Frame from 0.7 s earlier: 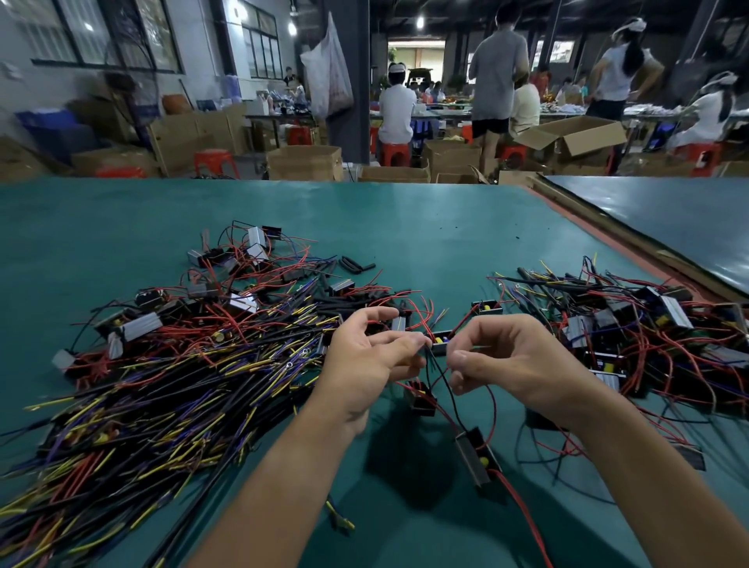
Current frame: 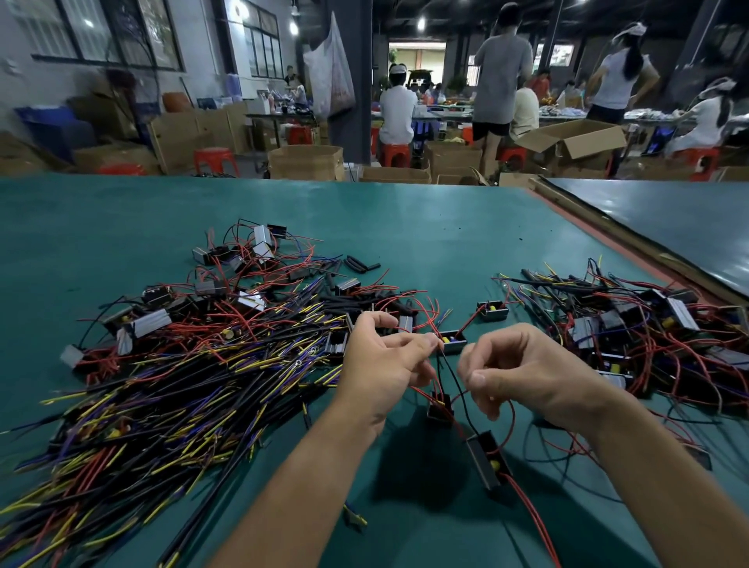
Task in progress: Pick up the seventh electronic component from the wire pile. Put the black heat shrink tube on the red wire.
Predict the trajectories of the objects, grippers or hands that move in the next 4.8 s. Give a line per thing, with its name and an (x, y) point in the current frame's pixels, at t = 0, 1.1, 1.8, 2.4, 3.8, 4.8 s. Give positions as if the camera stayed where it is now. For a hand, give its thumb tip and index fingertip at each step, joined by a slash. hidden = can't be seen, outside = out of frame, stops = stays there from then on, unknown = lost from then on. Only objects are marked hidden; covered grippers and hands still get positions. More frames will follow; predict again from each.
black and silver electronic module with long red wires: (488, 459) (490, 459) (489, 458) (484, 450) stops
black heat shrink tube: hidden hidden hidden hidden (490, 348) (512, 324)
left hand: (432, 336)/(403, 321) (455, 361)/(445, 358) (439, 380)/(434, 371) (441, 357)/(435, 350) (448, 358)/(437, 335) (432, 402)/(436, 376)
right hand: (462, 390)/(472, 390) (390, 285)/(379, 273) (354, 304)/(356, 308) (439, 305)/(433, 315) (448, 353)/(465, 371) (465, 340)/(468, 345)

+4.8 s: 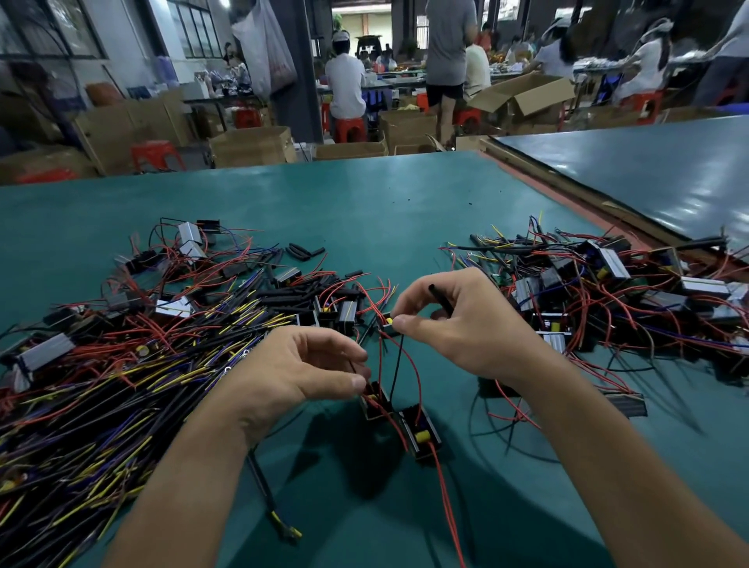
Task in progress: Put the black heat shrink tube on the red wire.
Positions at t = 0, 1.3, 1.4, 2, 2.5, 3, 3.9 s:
black and silver electronic module with long red wires: (419, 430) (420, 436) (420, 438) (419, 440) (418, 444) (417, 450) (411, 457)
small black electronic module with red and black wires: (374, 402) (363, 405) (364, 404) (370, 415) (364, 416) (361, 419) (360, 412)
black heat shrink tube: (440, 299) (438, 309) (441, 309) (440, 310) (437, 314) (435, 320) (433, 325)
left hand: (362, 394)/(366, 364) (396, 363)/(400, 357) (397, 366)/(399, 360) (400, 367)/(400, 354) (385, 364)/(390, 361) (385, 371)/(389, 367) (389, 361)/(393, 366)
right hand: (394, 322)/(396, 327) (390, 334)/(383, 332) (392, 337)/(388, 336) (389, 338)/(386, 342) (383, 339)/(381, 341) (389, 346)/(381, 353) (396, 351)/(401, 367)

